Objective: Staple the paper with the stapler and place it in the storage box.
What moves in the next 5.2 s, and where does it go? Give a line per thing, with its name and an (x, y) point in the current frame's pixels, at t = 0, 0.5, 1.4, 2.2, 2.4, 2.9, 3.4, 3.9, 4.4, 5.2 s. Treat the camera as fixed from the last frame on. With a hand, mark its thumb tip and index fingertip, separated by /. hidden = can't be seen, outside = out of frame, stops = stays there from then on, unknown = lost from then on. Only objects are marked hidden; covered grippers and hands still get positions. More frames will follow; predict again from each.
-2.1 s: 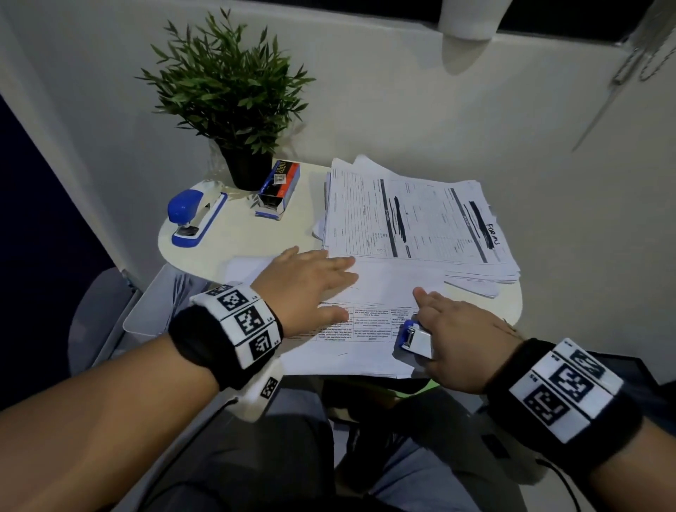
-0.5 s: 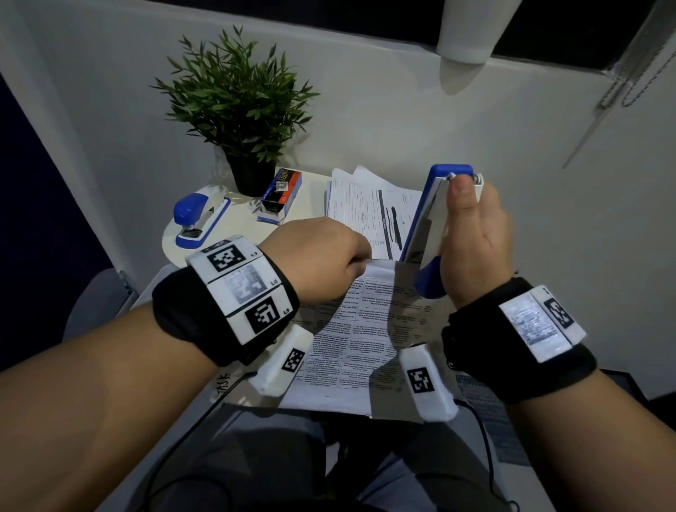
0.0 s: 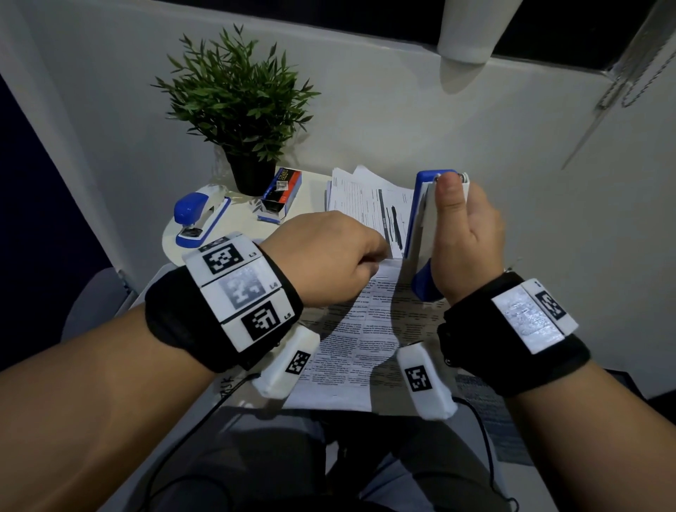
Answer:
printed task list paper: (349, 325) (348, 339) (344, 267) (340, 281) (339, 276) (340, 277) (326, 291) (301, 266) (198, 257) (84, 246)
blue and white stapler: (427, 230) (421, 221) (391, 319) (409, 354) (395, 339) (393, 336) (434, 319) (424, 250) (408, 246) (381, 240)
left hand: (384, 252)/(393, 250) (430, 297)/(403, 272) (349, 206)/(347, 208) (341, 304)/(378, 297) (345, 305)/(387, 294) (350, 306)/(385, 301) (282, 298)/(311, 249) (211, 212)/(220, 222) unknown
right hand: (448, 175)/(443, 216) (451, 174)/(436, 208) (393, 335)/(387, 293) (402, 366)/(388, 304) (393, 352)/(395, 311) (390, 349)/(400, 319) (394, 316)/(414, 303) (407, 231)/(423, 237) (296, 181)/(313, 195) (194, 265)/(236, 237)

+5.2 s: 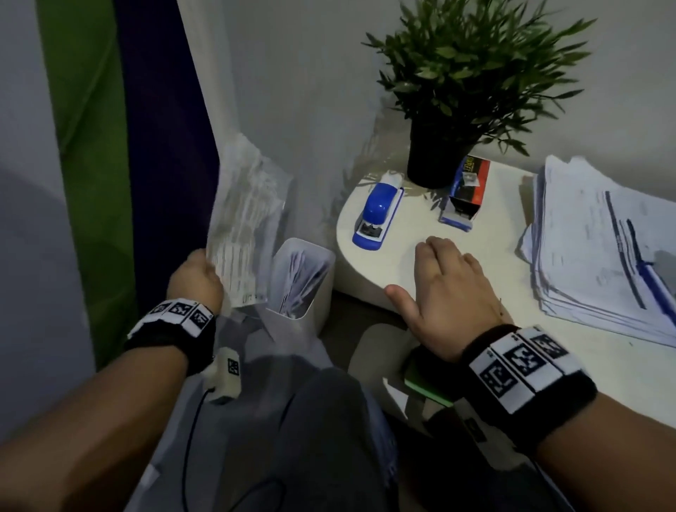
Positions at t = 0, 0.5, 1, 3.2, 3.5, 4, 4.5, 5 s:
printed task list paper: (245, 222) (255, 214) (292, 256) (269, 262) (279, 274) hidden hidden hidden
left hand: (204, 268)/(207, 267) (234, 257)/(234, 262) (246, 300)/(236, 295) (249, 258)/(251, 252) (263, 290)/(265, 272) (271, 289)/(268, 277) (283, 301)/(283, 292) (372, 233)/(387, 217)
right hand: (392, 280)/(417, 241) (391, 284)/(425, 260) (391, 283)/(429, 259) (384, 279)/(417, 244) (385, 277)/(418, 237) (386, 283)/(422, 260) (385, 279)/(418, 236) (395, 286)/(406, 256)

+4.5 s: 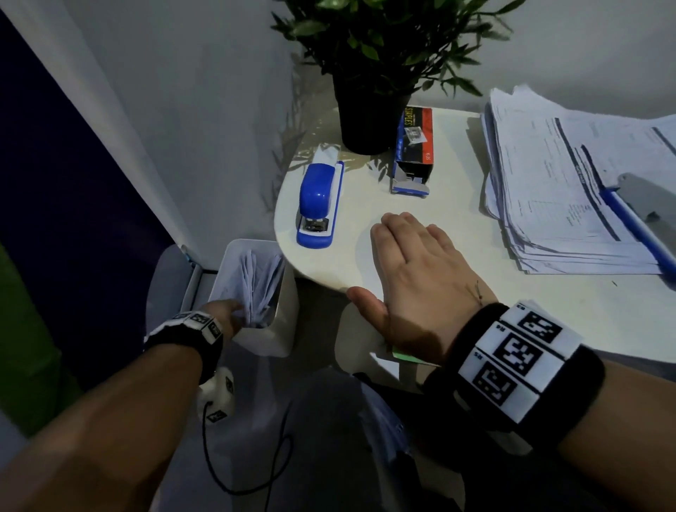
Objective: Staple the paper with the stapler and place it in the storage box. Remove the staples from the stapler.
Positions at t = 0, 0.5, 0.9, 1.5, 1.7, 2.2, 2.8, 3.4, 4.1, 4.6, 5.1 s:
blue and white stapler: (644, 220) (644, 220) (616, 219) (633, 221) (645, 221) (542, 151) (494, 155) (455, 157) stops
blue and white stapler: (319, 198) (319, 198) (319, 198) (319, 198) (319, 198) (319, 198) (319, 198) (340, 192) (570, 268) (571, 289) (571, 292)
red, black and blue staple box: (413, 149) (413, 149) (413, 149) (413, 149) (413, 149) (424, 127) (421, 128) (418, 144) stops
left hand: (243, 315)/(240, 304) (317, 233)/(331, 210) (595, 257)/(594, 247) (562, 223)/(542, 235) (558, 243)/(551, 248) (457, 198)/(442, 147) (438, 203)/(438, 160) (335, 190)/(319, 186) (568, 274)/(621, 181) (506, 305)/(496, 278) (514, 300)/(530, 263)
right hand: (347, 281)/(373, 217) (361, 289)/(365, 244) (639, 244)/(646, 197) (665, 278)/(648, 248) (674, 276)/(655, 255) (557, 185)/(543, 147) (431, 163)/(437, 117) (602, 253)/(579, 246) (603, 285)/(594, 241) (631, 294)/(659, 254) (653, 286)/(635, 229)

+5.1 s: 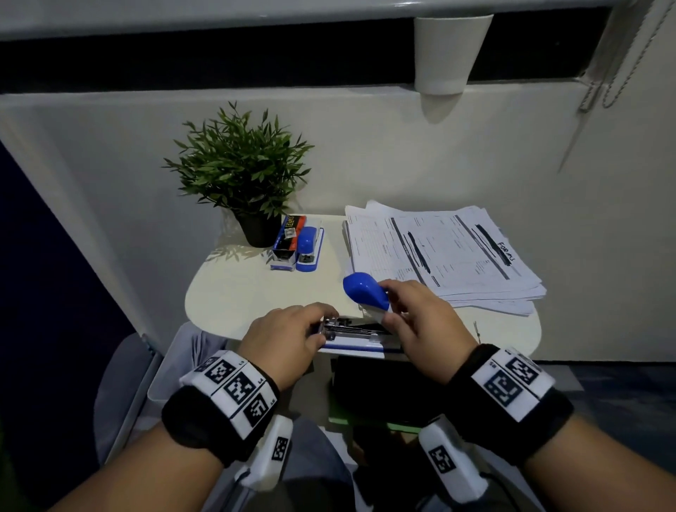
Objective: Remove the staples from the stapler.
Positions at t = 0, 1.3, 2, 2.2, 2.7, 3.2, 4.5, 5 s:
blue and white stapler: (361, 322) (376, 320) (393, 324) (394, 329) (348, 319) (370, 322) (354, 323) (359, 324)
left hand: (324, 330)/(336, 306) (316, 337)/(331, 312) (315, 334)/(329, 309) (313, 335)/(329, 310) (310, 335)/(320, 326) (311, 333)/(328, 310) (283, 278)/(281, 262) (290, 263)/(288, 254)
right hand: (383, 310)/(371, 279) (412, 308)/(410, 277) (440, 322)/(439, 317) (427, 307)/(430, 314) (347, 314)/(356, 259) (390, 290)/(371, 251) (352, 311)/(347, 309) (352, 310)/(347, 309)

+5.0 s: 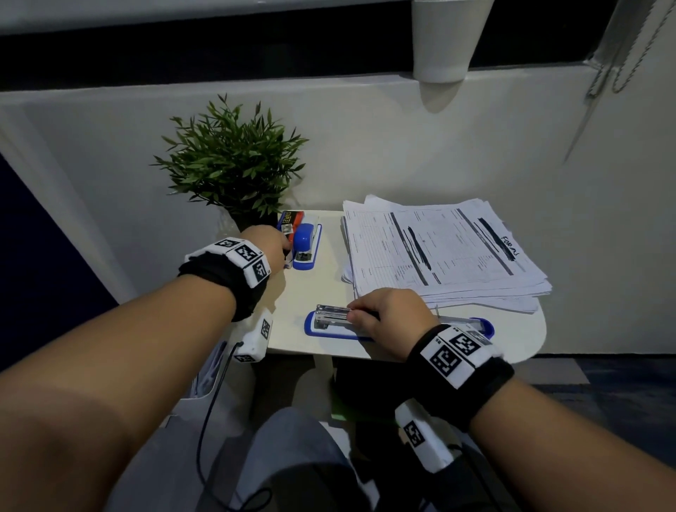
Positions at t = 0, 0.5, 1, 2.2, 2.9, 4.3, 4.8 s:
red, black and blue staple box: (288, 228) (287, 233) (287, 233) (290, 248) (288, 250) (280, 254) (280, 254)
strip of metal staples: hidden hidden hidden hidden hidden (356, 273) (341, 298)
left hand: (287, 261)/(284, 252) (271, 263)/(278, 251) (276, 267)/(275, 264) (287, 275)/(285, 277) (294, 284)/(272, 274) (358, 291)/(351, 280) (330, 329)/(330, 306)
right hand: (349, 310)/(345, 308) (348, 311)/(344, 311) (349, 311)/(345, 312) (349, 310)/(345, 309) (349, 311)/(345, 309) (354, 286)/(354, 267) (336, 297)/(330, 284)

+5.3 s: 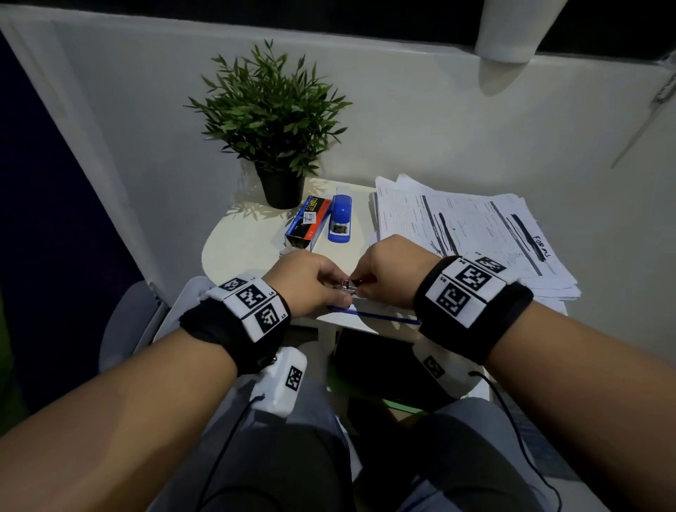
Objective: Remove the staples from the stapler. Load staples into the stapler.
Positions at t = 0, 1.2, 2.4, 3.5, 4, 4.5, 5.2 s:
blue and white stapler: (364, 305) (401, 304) (356, 291) (388, 299) (392, 304) (485, 320) (489, 317)
red, black and blue staple box: (307, 222) (307, 222) (307, 222) (314, 207) (314, 207) (318, 200) (325, 190)
left hand: (352, 300)/(350, 282) (352, 299)/(348, 282) (352, 309)/(351, 281) (301, 214)/(294, 213) (300, 214)/(303, 203) (409, 221)/(390, 208) (390, 211)/(381, 196)
right hand: (351, 284)/(348, 281) (480, 317)/(471, 306) (349, 295)/(342, 271) (404, 314)/(419, 302) (409, 316)/(426, 306) (504, 335)/(533, 328) (509, 332)/(527, 325)

